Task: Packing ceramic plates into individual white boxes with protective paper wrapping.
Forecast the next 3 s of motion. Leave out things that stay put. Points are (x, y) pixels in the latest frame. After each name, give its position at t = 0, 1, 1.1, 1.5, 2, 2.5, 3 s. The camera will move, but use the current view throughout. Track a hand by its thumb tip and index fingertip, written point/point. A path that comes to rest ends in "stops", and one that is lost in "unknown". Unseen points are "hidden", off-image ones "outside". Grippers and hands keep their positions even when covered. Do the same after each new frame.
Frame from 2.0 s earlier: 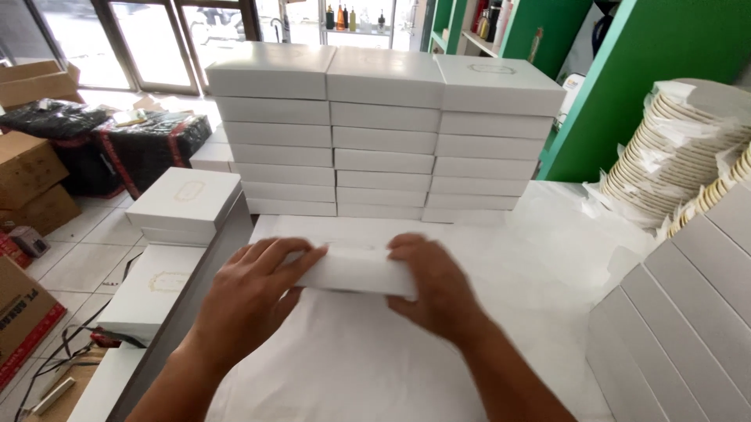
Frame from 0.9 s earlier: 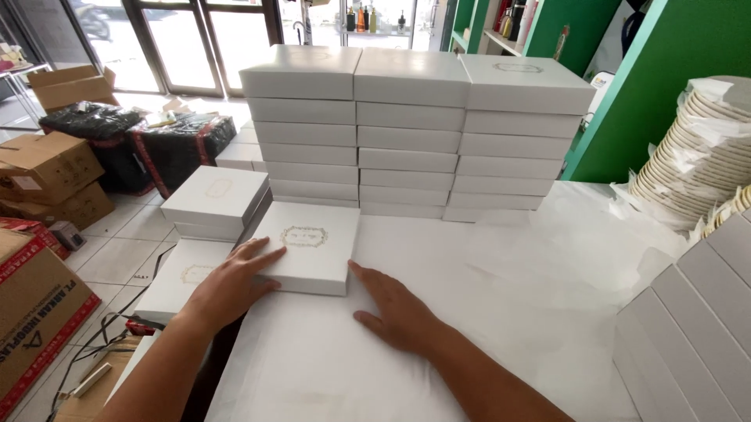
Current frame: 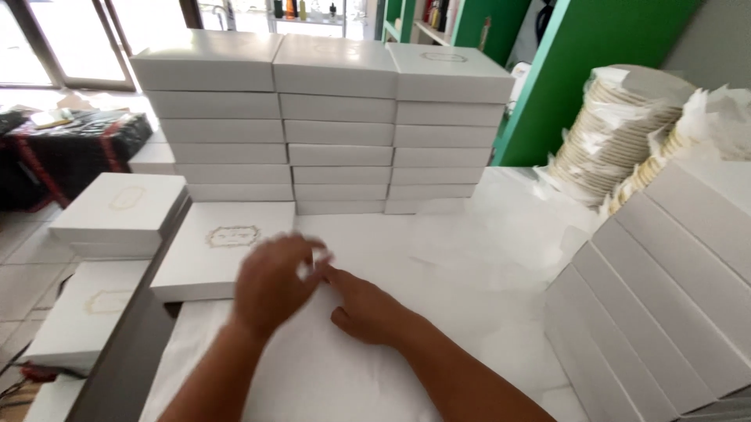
loose white wrapping paper: (510, 246) (519, 227) (518, 230) (458, 263) (468, 274) (398, 265) (350, 254)
left hand: (329, 257)/(325, 251) (340, 299)/(338, 304) (342, 300)/(339, 305) (362, 313)/(371, 288) (370, 338)/(377, 267) (373, 334)/(354, 236) (354, 304)/(336, 267)
right hand: (342, 311)/(319, 273) (481, 221)/(570, 216) (491, 222)/(567, 221) (445, 236)/(472, 231) (474, 237)/(500, 228) (405, 252)/(438, 230) (358, 267)/(430, 229)

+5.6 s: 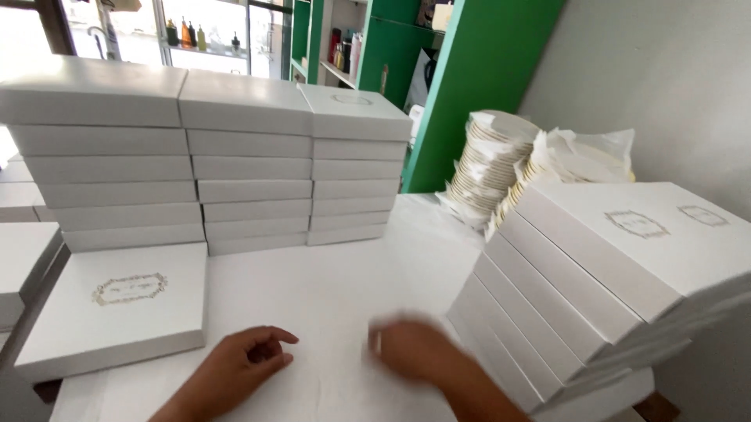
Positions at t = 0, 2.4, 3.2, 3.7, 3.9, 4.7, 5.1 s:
gold-rimmed white ceramic plate: hidden (499, 63) (308, 350) (300, 364) (293, 361) (322, 348) (358, 277)
gold-rimmed white ceramic plate: hidden (503, 65) (306, 315) (299, 336) (288, 317) (297, 319) (297, 319)
translucent paper plate liner: hidden (508, 64) (280, 347) (291, 369) (284, 365) (272, 372) (296, 364)
right hand: (374, 347)/(380, 348) (479, 71)/(491, 71) (301, 411)/(278, 394) outside (316, 357)/(325, 337) (356, 297)/(378, 309) (398, 268)/(411, 287)

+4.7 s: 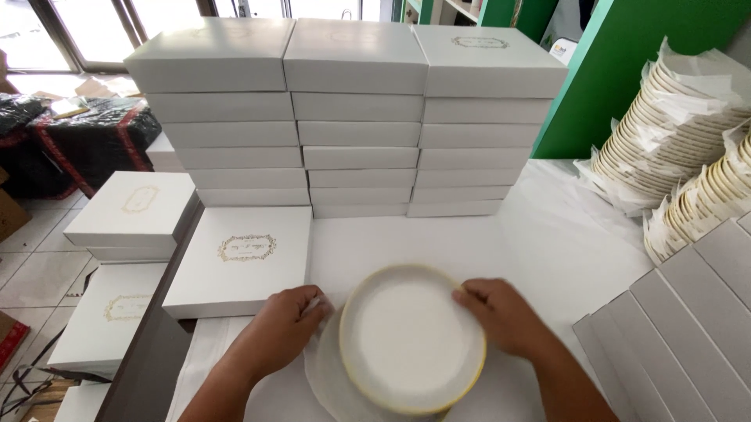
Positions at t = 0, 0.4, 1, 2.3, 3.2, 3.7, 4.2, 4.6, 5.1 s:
gold-rimmed white ceramic plate: (412, 339) (459, 264) (468, 264) (468, 268) (464, 259) (393, 335) (391, 353) (386, 360) (391, 373)
gold-rimmed white ceramic plate: (370, 369) (370, 369) (370, 369) (370, 369) (370, 369) (370, 369) (370, 369) (381, 374) (384, 385)
translucent paper plate liner: (358, 366) (383, 363) (384, 367) (391, 330) (395, 363) (393, 384) (394, 381) stops
left hand: (325, 305)/(302, 325) (331, 303)/(315, 332) (307, 320)/(282, 326) (321, 381)/(324, 382) (317, 414)/(324, 417) (321, 417)/(328, 418) (312, 412)/(316, 407) (333, 324)/(297, 358) (332, 342)/(311, 359)
right hand: (456, 292)/(481, 311) (511, 262)/(527, 290) (519, 270)/(533, 293) (471, 375)/(450, 375) (528, 276)/(513, 262) (463, 328)/(455, 289) (458, 345)/(445, 310) (443, 340)/(459, 299) (448, 344)/(452, 355)

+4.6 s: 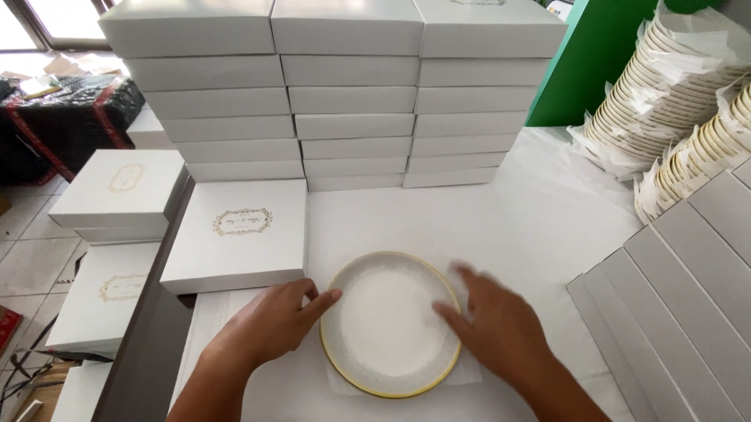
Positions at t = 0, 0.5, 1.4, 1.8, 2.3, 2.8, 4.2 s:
white gift box with gold emblem: (121, 186) (121, 186) (121, 186) (126, 180) outside (357, 104) (377, 236)
left hand: (336, 290)/(303, 325) (335, 309)/(315, 326) (134, 211)/(126, 209) (166, 229)/(141, 181) outside (268, 196)/(262, 197) (387, 259)/(336, 193)
right hand: (444, 302)/(458, 264) (448, 307)/(452, 317) (498, 240)/(485, 259) (512, 241)/(488, 273) (499, 242)/(471, 266) (418, 220)/(452, 142) (430, 252)/(420, 228)

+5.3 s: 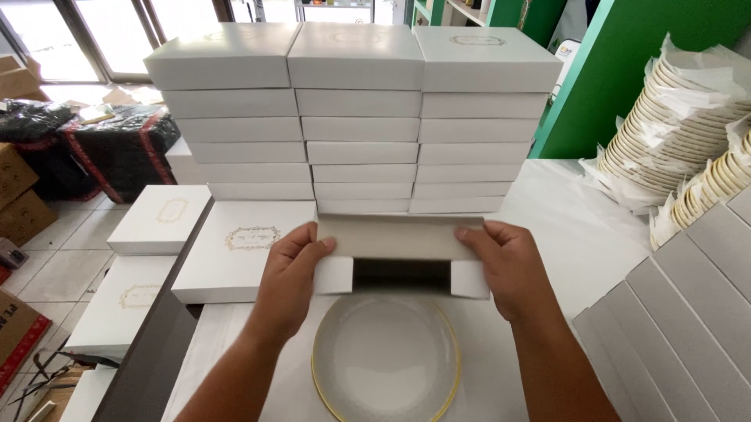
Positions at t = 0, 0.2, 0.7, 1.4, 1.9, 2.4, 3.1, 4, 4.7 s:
white gift box with gold emblem: (401, 256) (396, 240) (393, 238) (388, 236) (409, 244) (401, 203) (423, 249) (428, 274) (481, 302)
gold-rimmed white ceramic plate: (386, 359) (386, 359) (386, 359) (386, 359) (386, 359) (389, 361) (421, 336) (508, 354) hidden
gold-rimmed white ceramic plate: (385, 363) (385, 363) (385, 363) (385, 363) (385, 363) (387, 366) (419, 341) (506, 360) hidden
translucent paper plate liner: hidden hidden hidden hidden hidden hidden (421, 347) (519, 368) hidden
left hand: (318, 238)/(326, 251) (319, 242)/(328, 257) (299, 227)/(311, 238) (314, 251)/(301, 223) (322, 290)/(355, 255) (328, 253)/(347, 223) (337, 275)/(369, 256) (405, 361)/(411, 348) outside/(485, 402)
right hand: (469, 241)/(467, 241) (429, 260)/(477, 219) (480, 227)/(467, 199) (467, 234)/(447, 235) (481, 227)/(472, 212) (449, 387)/(441, 344) (476, 361)/(470, 351) (565, 393)/(563, 387) (527, 359)/(518, 343)

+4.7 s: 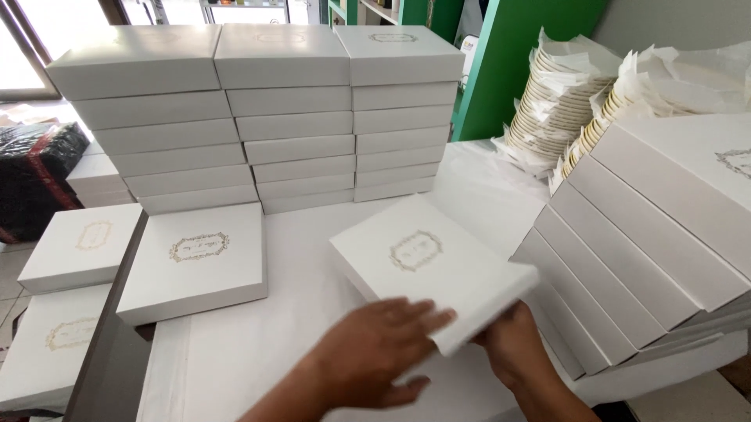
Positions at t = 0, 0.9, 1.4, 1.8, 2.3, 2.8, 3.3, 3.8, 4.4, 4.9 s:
white gift box with gold emblem: (425, 263) (402, 261) (357, 248) (361, 255) (363, 255) (363, 259) (363, 262) (348, 264) (366, 263) (374, 270)
gold-rimmed white ceramic plate: hidden hidden (356, 215) (361, 224) (365, 227) hidden hidden hidden hidden hidden
left hand: (424, 385)/(439, 342) (352, 289)/(339, 277) (328, 270)/(312, 239) (333, 272)/(259, 216) (310, 255)/(301, 234) (285, 246)/(299, 226) (302, 254)/(302, 240) (318, 258)/(310, 242) (304, 246)/(305, 242) (339, 317)/(310, 255)
right hand: (468, 304)/(460, 294) (512, 258)/(480, 273) (396, 257)/(397, 242) (397, 261)/(425, 212) (437, 194)/(442, 169) (438, 224)/(429, 216) (441, 236)/(433, 231) (375, 240)/(371, 232) (424, 230)/(422, 226) (502, 302)/(480, 289)

